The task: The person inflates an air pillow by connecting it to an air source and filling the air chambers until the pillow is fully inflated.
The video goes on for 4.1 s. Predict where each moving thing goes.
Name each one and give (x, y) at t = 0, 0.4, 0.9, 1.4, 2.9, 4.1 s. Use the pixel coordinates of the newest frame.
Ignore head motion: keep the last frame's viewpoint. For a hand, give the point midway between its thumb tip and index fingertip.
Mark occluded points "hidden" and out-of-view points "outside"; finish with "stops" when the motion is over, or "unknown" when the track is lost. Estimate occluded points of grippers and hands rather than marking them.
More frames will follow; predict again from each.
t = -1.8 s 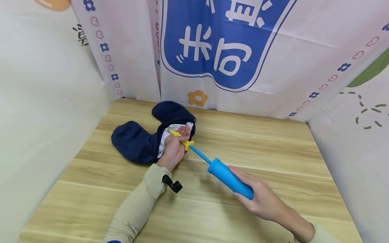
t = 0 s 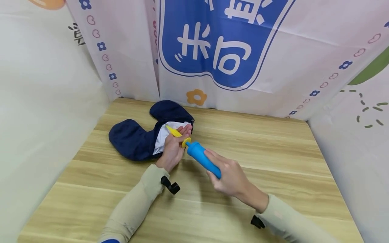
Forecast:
blue hand pump with yellow nozzle: (202, 158) (229, 173) (205, 161) (220, 165) (226, 174) (215, 166)
right hand: (202, 163) (227, 176) (204, 164) (217, 169) (222, 175) (212, 168)

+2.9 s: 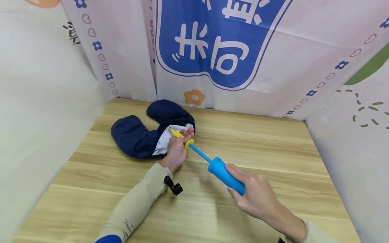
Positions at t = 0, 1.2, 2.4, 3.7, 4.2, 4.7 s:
blue hand pump with yellow nozzle: (224, 174) (213, 167) (207, 162) (198, 155) (226, 173) (202, 158)
right hand: (221, 176) (210, 169) (205, 165) (197, 159) (222, 176) (201, 161)

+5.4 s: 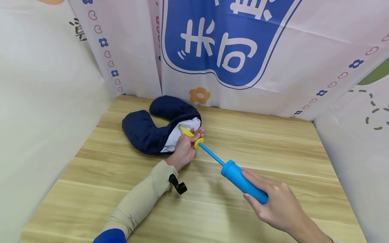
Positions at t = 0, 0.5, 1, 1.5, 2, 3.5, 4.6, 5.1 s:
blue hand pump with yellow nozzle: (240, 179) (206, 159) (237, 179) (211, 163) (232, 177) (229, 172) (226, 168) (224, 169)
right hand: (236, 181) (206, 163) (234, 184) (210, 167) (229, 181) (226, 176) (224, 172) (222, 173)

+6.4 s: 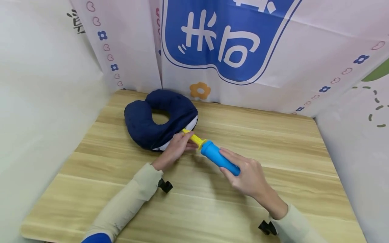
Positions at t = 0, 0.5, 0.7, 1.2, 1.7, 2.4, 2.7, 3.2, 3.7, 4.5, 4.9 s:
navy U-shaped inflatable neck pillow: (163, 129) (163, 127) (164, 126) (162, 124) (161, 124) (164, 125) (169, 128) (179, 134) (173, 133) (187, 137) (188, 138)
blue hand pump with yellow nozzle: (216, 155) (216, 156) (217, 156) (217, 154) (215, 154) (220, 151) (226, 151) (239, 155) (277, 152) (273, 154) (272, 154)
left hand: (190, 135) (177, 129) (175, 128) (175, 126) (175, 127) (177, 127) (179, 129) (185, 138) (183, 137) (194, 145) (195, 145)
right hand: (215, 159) (214, 160) (214, 160) (213, 155) (199, 145) (197, 141) (201, 142) (211, 147) (243, 144) (248, 145) (247, 144)

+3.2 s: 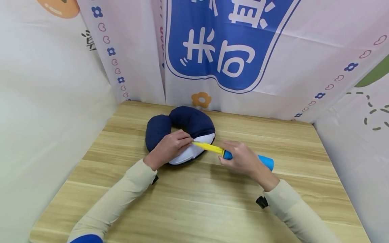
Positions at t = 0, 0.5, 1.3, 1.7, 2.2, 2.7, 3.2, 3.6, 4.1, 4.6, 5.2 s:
navy U-shaped inflatable neck pillow: (182, 140) (175, 138) (189, 143) stops
blue hand pump with yellow nozzle: (238, 157) (274, 154) (272, 157) stops
left hand: (187, 143) (186, 142) (196, 149) stops
right hand: (212, 151) (243, 148) (248, 150) (248, 149) (233, 143) (206, 151) (201, 152) (199, 153) stops

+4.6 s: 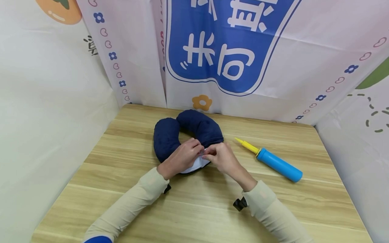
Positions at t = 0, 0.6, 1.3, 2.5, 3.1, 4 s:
left hand: (198, 152) (198, 153) (193, 150) (195, 164) (187, 161) (173, 149)
right hand: (198, 157) (197, 155) (198, 154) (217, 145) (216, 146) (199, 164)

